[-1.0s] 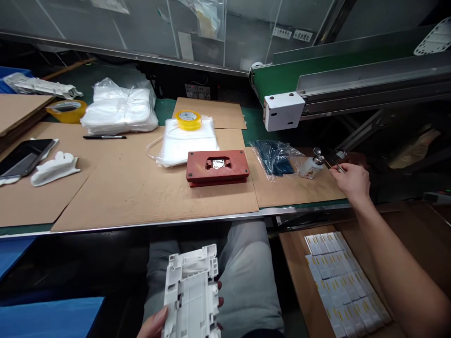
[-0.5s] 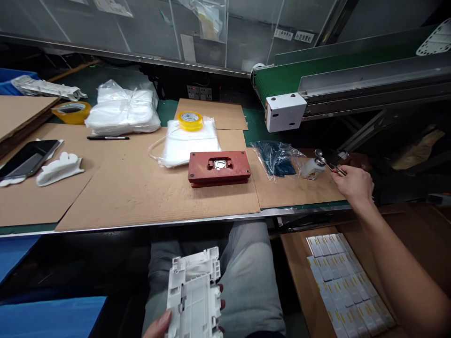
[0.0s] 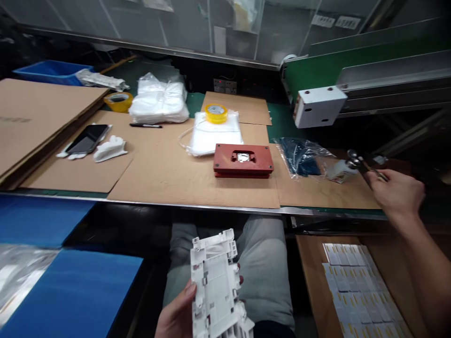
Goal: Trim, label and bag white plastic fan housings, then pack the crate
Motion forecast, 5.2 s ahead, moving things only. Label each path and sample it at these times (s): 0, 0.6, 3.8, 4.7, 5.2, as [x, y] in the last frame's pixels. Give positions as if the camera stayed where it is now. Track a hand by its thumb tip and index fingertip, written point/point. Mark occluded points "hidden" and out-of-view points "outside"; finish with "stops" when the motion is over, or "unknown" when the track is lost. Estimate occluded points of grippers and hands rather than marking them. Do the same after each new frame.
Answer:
white plastic fan housing: [217, 291] [217, 310] [232, 293] [228, 293] [234, 305]
cotton swab: [368, 168] [229, 259] [292, 192] stops
craft knife: [379, 176] [260, 289] [350, 291] [256, 289] [262, 274]
metal plate with yellow strips: hidden hidden [333, 266] [236, 277] [234, 288]
left hand: [203, 286]/[228, 272] [197, 317]/[201, 264] [215, 271]/[236, 257] [217, 273]/[222, 255] [213, 275]/[234, 268]
right hand: [369, 175]/[375, 173] [245, 274]/[238, 269] [329, 270]/[337, 269] [239, 289]/[240, 268] [243, 292]/[240, 266]

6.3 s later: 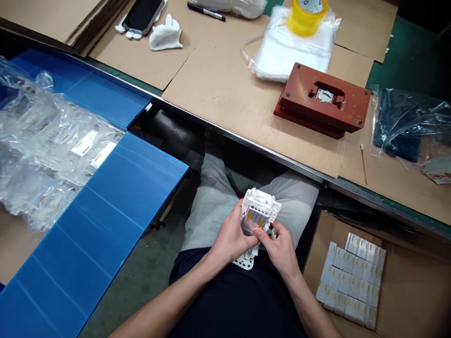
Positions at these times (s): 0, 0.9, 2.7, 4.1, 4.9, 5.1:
white plastic fan housing: [256, 223] [256, 223] [232, 205] [311, 117] [263, 198] [258, 205]
craft knife: [273, 233] [273, 236] hidden [332, 205] [350, 185] [351, 191]
metal plate with yellow strips: [256, 222] [256, 222] [222, 194] hidden [257, 189] [250, 194]
left hand: [263, 233]/[253, 199] [262, 236]/[251, 200] [237, 201]/[229, 184] [321, 100]/[320, 94] [264, 177]/[261, 171] [260, 190]/[255, 178]

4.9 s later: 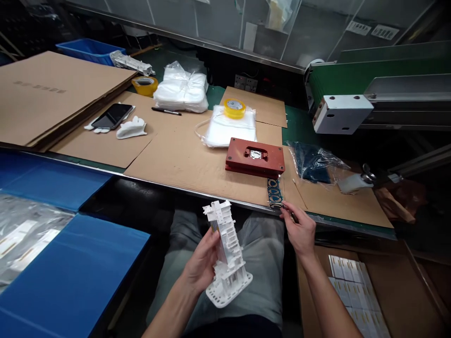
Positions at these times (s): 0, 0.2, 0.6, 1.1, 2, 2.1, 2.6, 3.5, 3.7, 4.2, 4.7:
white plastic fan housing: [227, 252] [223, 261] [212, 253] [214, 266] stops
craft knife: [294, 217] [295, 222] [284, 288] [252, 285] [255, 281] [255, 281] [259, 283] [239, 306] [249, 302] [245, 286] [244, 278]
blue square fan sticker: hidden hidden [256, 263] [219, 271] [221, 270] [222, 270] [222, 270] [218, 266] [220, 264] [219, 265] [221, 268]
left hand: [223, 231]/[223, 224] [221, 245]/[218, 232] [221, 260]/[211, 251] [218, 273]/[211, 270] stops
right hand: [283, 212]/[281, 205] [285, 216]/[283, 210] [267, 272]/[268, 265] [230, 277]/[231, 267] [232, 271]/[241, 247] [232, 271]/[241, 247] [236, 270]/[242, 251] [220, 301]/[210, 280] [228, 291]/[222, 283] [223, 278]/[226, 284] [224, 271]/[231, 274]

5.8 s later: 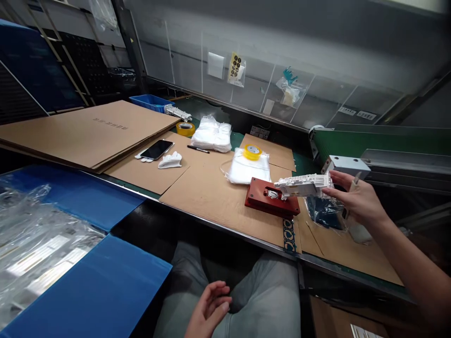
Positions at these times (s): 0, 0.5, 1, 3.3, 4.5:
white plastic fan housing: [304, 186] [280, 181] [281, 181] hidden [249, 321]
craft knife: [353, 188] hidden hidden [249, 239] outside
metal plate with yellow strips: [304, 190] [281, 187] [280, 186] hidden hidden
clear plastic bag: hidden hidden hidden [255, 216] [279, 284]
right hand: [324, 190]/[329, 173] [287, 180]/[280, 164] [289, 185]/[278, 166] [231, 242]/[236, 244] outside

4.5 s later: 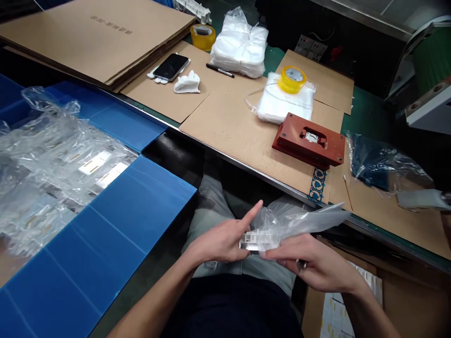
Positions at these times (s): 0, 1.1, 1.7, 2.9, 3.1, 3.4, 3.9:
white plastic fan housing: [259, 240] [241, 242] [244, 238] [242, 224] [230, 223] [234, 224] [240, 216]
craft knife: [302, 265] hidden [266, 279] [266, 257] [286, 267] [280, 257] [271, 243]
metal plate with yellow strips: hidden [251, 233] hidden hidden hidden hidden [241, 206]
clear plastic bag: [296, 222] [276, 208] [261, 226] [243, 236] [236, 241] [251, 232] [235, 212]
left hand: [246, 255]/[262, 205] [252, 232]/[246, 220] [234, 215]/[238, 225] [219, 210]/[228, 217] [224, 209]/[244, 217] [233, 220]/[236, 212] [241, 222]/[234, 202]
right hand: [289, 264]/[262, 263] [285, 226]/[282, 220] [252, 297]/[249, 271] [251, 253]/[250, 261] [267, 258]/[256, 249] [315, 257]/[309, 251] [259, 231]/[259, 219]

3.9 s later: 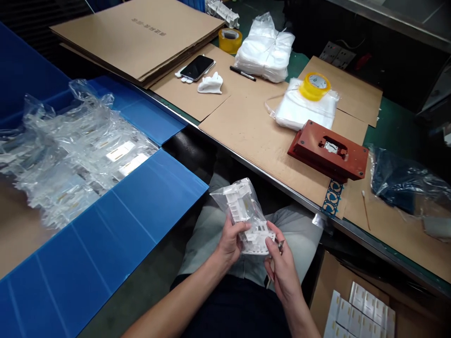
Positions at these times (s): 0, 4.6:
craft knife: [278, 251] outside
left hand: [249, 225]/[243, 204] [315, 178]/[316, 177]
right hand: [266, 237]/[266, 224] outside

